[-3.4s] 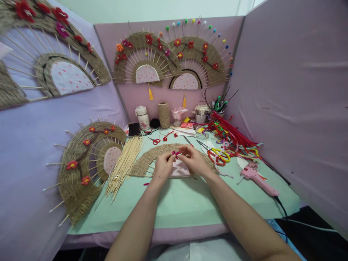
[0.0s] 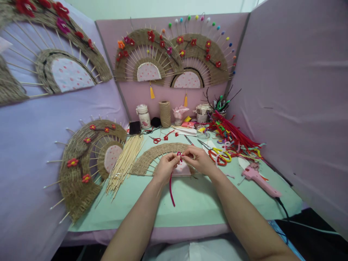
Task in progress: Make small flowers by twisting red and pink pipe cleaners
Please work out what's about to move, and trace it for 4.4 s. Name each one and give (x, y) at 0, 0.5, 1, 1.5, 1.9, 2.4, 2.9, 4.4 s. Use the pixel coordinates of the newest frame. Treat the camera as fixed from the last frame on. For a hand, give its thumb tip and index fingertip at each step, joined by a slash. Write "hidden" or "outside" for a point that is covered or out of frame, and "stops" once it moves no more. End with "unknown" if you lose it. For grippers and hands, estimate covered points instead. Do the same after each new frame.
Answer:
right hand: (183, 156)/(184, 159) (185, 156)/(187, 159) (183, 153)/(182, 156) (184, 154)/(186, 158) (183, 155)/(182, 157) (179, 157)/(179, 162) (184, 150)/(181, 150) (180, 154)/(183, 159)

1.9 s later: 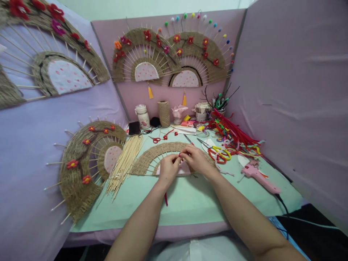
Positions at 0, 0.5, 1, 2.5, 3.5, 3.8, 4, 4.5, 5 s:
dark pink pipe cleaner: (180, 157) (178, 161) (177, 154) (177, 160) (171, 159) (176, 161) (177, 161) (181, 159) (180, 158)
left hand: (181, 158)/(183, 161) (176, 161)/(180, 166) (180, 154)/(181, 160) (176, 155)/(178, 153) (176, 152)/(175, 150) (175, 151)/(174, 150) (173, 151)/(172, 149) (175, 153)/(175, 152) (174, 150)/(175, 152)
right hand: (182, 154)/(181, 157) (179, 156)/(178, 161) (183, 150)/(180, 150) (180, 154)/(182, 159) (177, 156)/(175, 158) (173, 159)/(174, 162) (174, 158)/(175, 161) (178, 154)/(181, 156) (179, 154)/(181, 155)

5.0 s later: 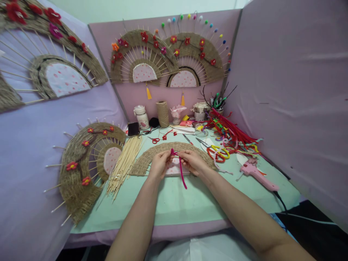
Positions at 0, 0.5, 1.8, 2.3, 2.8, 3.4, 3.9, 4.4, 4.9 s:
left hand: (173, 150)/(174, 152) (175, 153)/(173, 151) (175, 154)/(175, 154) (176, 155)/(177, 156) (178, 156)/(178, 157) (175, 152)/(173, 152) (175, 154)/(175, 153) (176, 154)/(176, 154) (179, 156)/(180, 156)

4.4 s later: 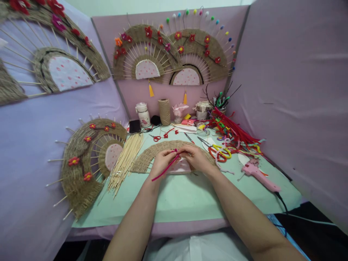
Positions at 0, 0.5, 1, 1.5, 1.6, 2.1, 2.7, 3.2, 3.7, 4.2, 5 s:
left hand: (178, 152)/(178, 152) (181, 154)/(182, 154) (183, 155)/(181, 153) (182, 158)/(183, 156) (183, 158)/(184, 156) (178, 153)/(178, 153) (181, 154)/(181, 153) (180, 152)/(179, 150) (181, 152)/(180, 152) (176, 149)/(174, 149) (177, 151)/(175, 147)
right hand: (181, 154)/(177, 154) (184, 153)/(181, 154) (183, 151)/(181, 153) (185, 155)/(185, 159) (184, 155)/(184, 160) (184, 151)/(178, 149) (183, 151)/(181, 154) (182, 149)/(181, 152) (183, 152)/(183, 155) (182, 148)/(181, 151) (182, 156)/(180, 157)

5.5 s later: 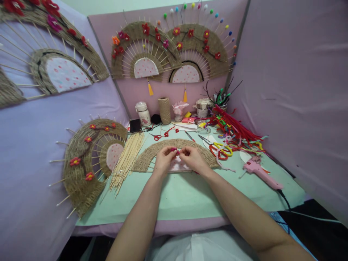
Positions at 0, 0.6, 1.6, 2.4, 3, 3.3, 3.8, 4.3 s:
right hand: (181, 155)/(181, 156) (183, 152)/(183, 155) (181, 149)/(181, 150) (180, 150)/(178, 151) (180, 148)/(179, 151) (181, 148)/(181, 151) (183, 150)/(185, 154) (183, 149)/(181, 145)

